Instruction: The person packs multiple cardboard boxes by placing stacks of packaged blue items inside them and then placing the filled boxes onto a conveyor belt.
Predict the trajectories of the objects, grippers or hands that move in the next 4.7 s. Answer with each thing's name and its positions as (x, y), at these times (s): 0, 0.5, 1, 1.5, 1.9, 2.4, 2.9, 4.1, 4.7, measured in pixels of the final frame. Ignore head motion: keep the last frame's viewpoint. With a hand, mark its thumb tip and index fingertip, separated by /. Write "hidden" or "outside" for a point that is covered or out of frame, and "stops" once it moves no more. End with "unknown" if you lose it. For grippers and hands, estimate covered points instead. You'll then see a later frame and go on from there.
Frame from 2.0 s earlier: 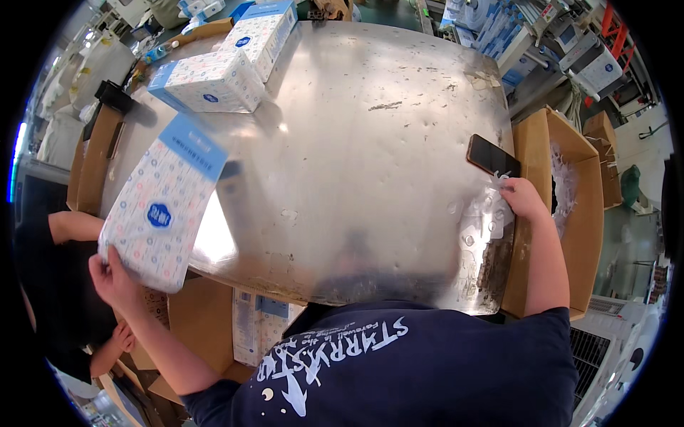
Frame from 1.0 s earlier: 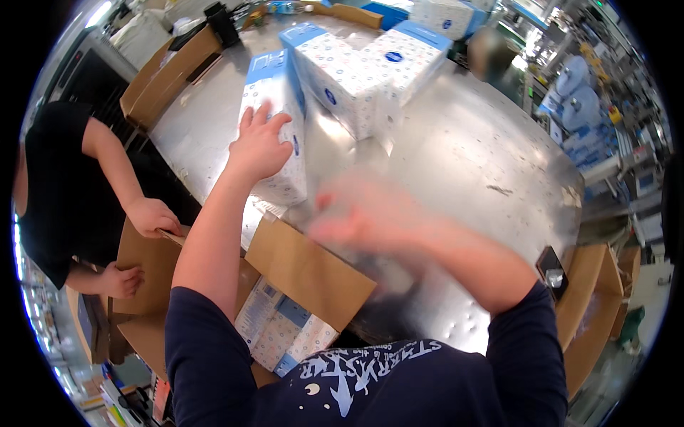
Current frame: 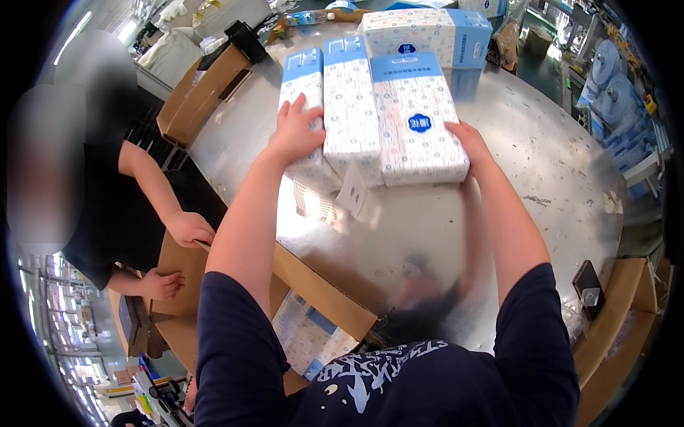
blue and white tissue pack: (302, 115) (390, 190) (358, 206) (214, 335) (277, 350) (277, 350) hidden hidden hidden
blue and white tissue pack: (351, 107) (458, 185) (424, 192) (272, 378) (306, 367) (305, 370) hidden hidden hidden
blue and white tissue pack: (417, 117) (516, 197) (487, 203) outside (313, 407) (304, 415) hidden hidden hidden
brown and navy cardboard box: (310, 320) (310, 320) (310, 320) (310, 320) (310, 320) (300, 367) (303, 358) (204, 403) (194, 420)
left hand: (320, 134)/(323, 113) (368, 207)/(365, 176) (352, 266)/(334, 213) (196, 388)/(191, 356) (286, 407)/(262, 386) outside/(294, 408) (284, 383)/(254, 363) (196, 402)/(186, 400) (220, 422)/(208, 423)
right hand: (447, 122)/(441, 121) (527, 220)/(527, 191) (510, 174)/(468, 174) outside/(377, 417) (349, 380)/(338, 358) (325, 365)/(310, 338) (305, 343)/(294, 331) (201, 398)/(190, 387) (318, 378)/(318, 368)

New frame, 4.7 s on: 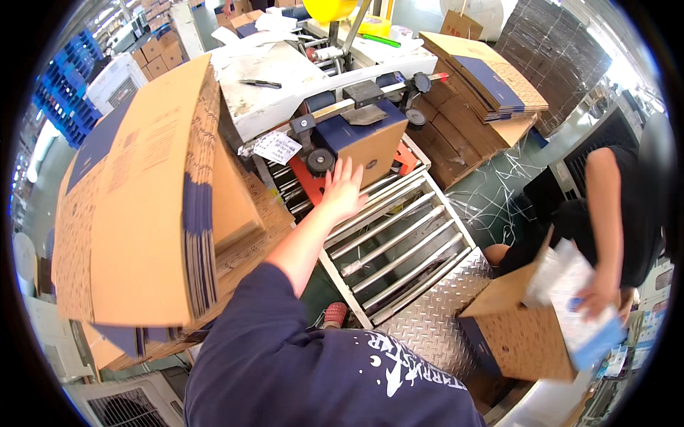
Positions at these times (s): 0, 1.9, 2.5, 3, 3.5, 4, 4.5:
brown and navy cardboard box: hidden (510, 399) (488, 370) (476, 363) (464, 347) (479, 365) (468, 346)
left hand: (359, 197)/(354, 166) (486, 359)/(524, 342) (460, 350)/(493, 322) (448, 322)/(462, 315) (482, 334)/(498, 316) (416, 330)/(432, 288) (403, 299)/(401, 291)
right hand: (404, 360)/(406, 353) (566, 384)/(566, 384) (547, 362)/(555, 343) (524, 388)/(532, 375) (530, 387)/(525, 365) (504, 404)/(521, 396) (463, 390)/(479, 383)

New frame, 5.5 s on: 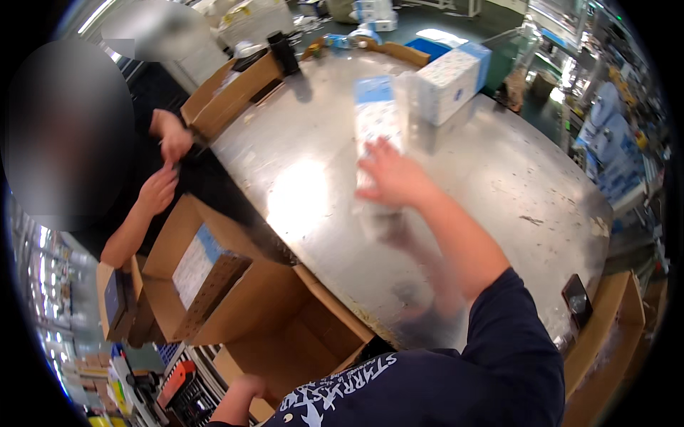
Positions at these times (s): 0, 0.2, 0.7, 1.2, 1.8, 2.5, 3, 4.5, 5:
brown and navy cardboard box: (283, 336) (300, 323) stops
blue and white tissue pack: (379, 137) (354, 183) (351, 196) (351, 196) (310, 213) (322, 216) (319, 216) (117, 341) (281, 369)
blue and white tissue pack: (452, 83) (452, 83) (445, 92) (446, 89) (380, 216) (377, 215) (377, 215) (241, 337) (298, 382)
blue and white tissue pack: hidden hidden hidden hidden (535, 56) (451, 86) (437, 95) outside (322, 383)
left hand: (269, 395)/(265, 384) (303, 314)/(305, 297) (305, 332)/(309, 319) (315, 328)/(318, 316) (325, 285)/(315, 258) (321, 321)/(310, 291) (314, 274)/(304, 245) (191, 389)/(177, 356) (276, 365)/(271, 337)
right hand: (362, 193)/(363, 163) (374, 227)/(369, 199) (421, 109)/(419, 96) (415, 114)/(412, 107) (406, 289)/(409, 287) (423, 110)/(423, 89) (428, 121)/(429, 123) (332, 413)/(320, 384) (404, 347)/(403, 324)

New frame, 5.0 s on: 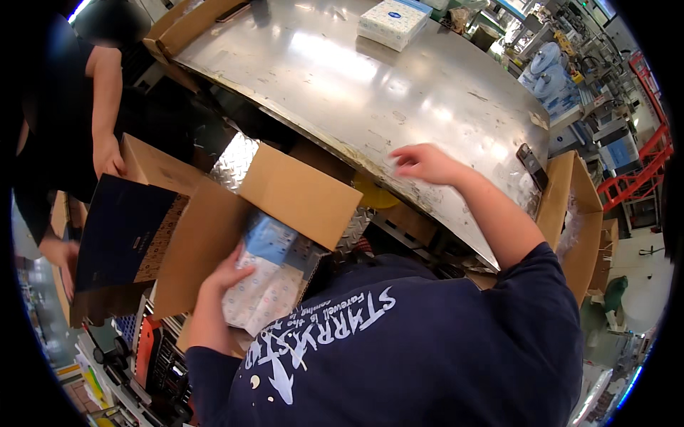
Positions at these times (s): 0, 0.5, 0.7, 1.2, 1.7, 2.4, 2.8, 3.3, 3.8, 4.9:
blue and white tissue pack: (260, 272) (245, 244) (274, 227) (270, 206) (281, 217) (300, 173) hidden hidden hidden hidden
blue and white tissue pack: (281, 286) (304, 233) (304, 233) (304, 233) (304, 233) (304, 233) hidden hidden hidden hidden
blue and white tissue pack: (308, 280) (322, 251) (328, 239) (328, 239) (328, 239) (328, 239) hidden hidden hidden hidden
blue and white tissue pack: (394, 21) (394, 21) (394, 21) (394, 21) (394, 21) (380, 50) (366, 44) (356, 31) (367, 36) (155, 168)
blue and white tissue pack: hidden hidden outside outside outside outside outside (399, 16) (396, 21) (241, 198)
blue and white tissue pack: hidden hidden hidden hidden outside outside outside outside (420, 2) (338, 220)
small clear plastic hook: hidden (497, 178) (473, 137) hidden hidden hidden hidden hidden hidden hidden
left hand: (254, 271)/(241, 243) (261, 256)/(230, 226) (295, 248)/(280, 213) (289, 223)/(284, 188) (290, 242)/(276, 210) (327, 87)/(319, 68) (327, 74)/(318, 79) (349, 55)/(327, 46) (363, 48)/(342, 41) (153, 237)/(158, 190)
right hand: (399, 174)/(391, 158) (498, 173)/(501, 172) (478, 135)/(477, 132) (336, 150)/(325, 141) (380, 167)/(371, 168) (375, 82)/(370, 69) (380, 37)/(375, 23) (429, 48)/(419, 27) (419, 43)/(414, 23) (433, 198)/(406, 191)

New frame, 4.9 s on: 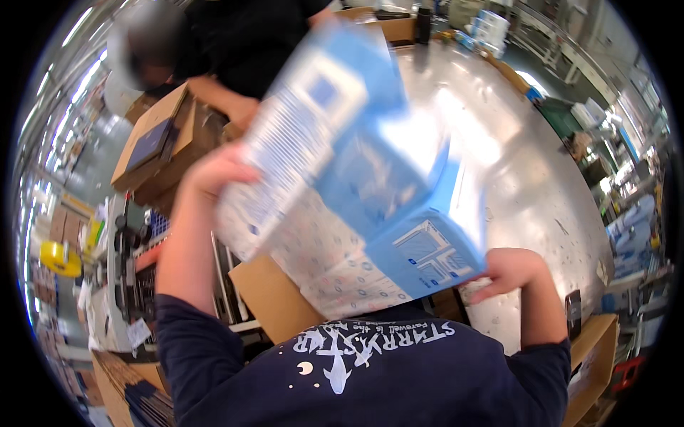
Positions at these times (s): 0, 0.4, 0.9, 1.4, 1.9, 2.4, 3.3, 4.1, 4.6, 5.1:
brown and navy cardboard box: (315, 299) (315, 299) (309, 268) (321, 258) (279, 252) (160, 248) (157, 265) (132, 313) (132, 313) hidden
blue and white tissue pack: (305, 139) (318, 230) (318, 230) (318, 230) hidden hidden hidden hidden hidden hidden
blue and white tissue pack: (353, 197) (312, 261) (322, 265) (322, 265) hidden hidden hidden hidden hidden hidden
blue and white tissue pack: (401, 251) (327, 292) (349, 299) hidden hidden hidden hidden hidden hidden hidden
left hand: (267, 178)/(288, 151) (293, 271)/(289, 244) (296, 299)/(299, 277) (308, 281)/(295, 238) (268, 235)/(271, 229) (189, 251)/(175, 237) (169, 261)/(154, 256) (198, 372)/(182, 360) outside (116, 422)/(101, 413)
right hand: (475, 289)/(460, 272) (387, 288)/(386, 266) (426, 212)/(424, 210) (341, 187)/(341, 177) (365, 266)/(360, 235) (212, 256)/(206, 234) (204, 270)/(197, 253) (363, 285)/(362, 278) (390, 279)/(389, 273) (352, 247)/(347, 241)

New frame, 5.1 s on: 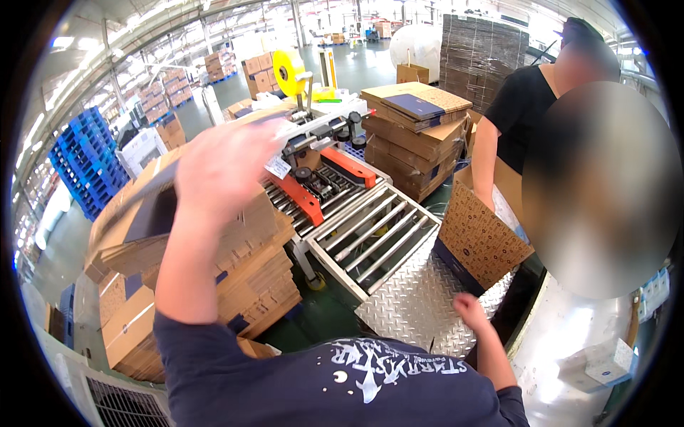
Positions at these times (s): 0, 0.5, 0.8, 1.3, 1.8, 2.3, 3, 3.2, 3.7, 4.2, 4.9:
brown and navy cardboard box: (176, 181) (415, 242) (424, 290) (444, 255) (427, 250) (433, 235) (431, 264) (405, 255) (441, 283) (443, 262) (464, 297)
left hand: (263, 155)/(273, 137) (470, 302)/(484, 286) (394, 180)/(384, 152) (390, 189)/(415, 159) (385, 184)/(396, 150) (391, 182)/(377, 175) (413, 266)/(426, 243) (374, 222)/(373, 201) (355, 242)/(358, 246) (397, 267)/(420, 267) (413, 255)/(433, 236)
right hand: (454, 307)/(454, 302) (435, 279)/(432, 258) (438, 282)/(438, 257) (503, 235)/(505, 229) (478, 319)/(482, 293) (483, 268)/(481, 268) (519, 201)/(530, 187) (437, 265)/(452, 248) (508, 322)/(502, 323) (483, 277)/(499, 246) (524, 354)/(534, 343)

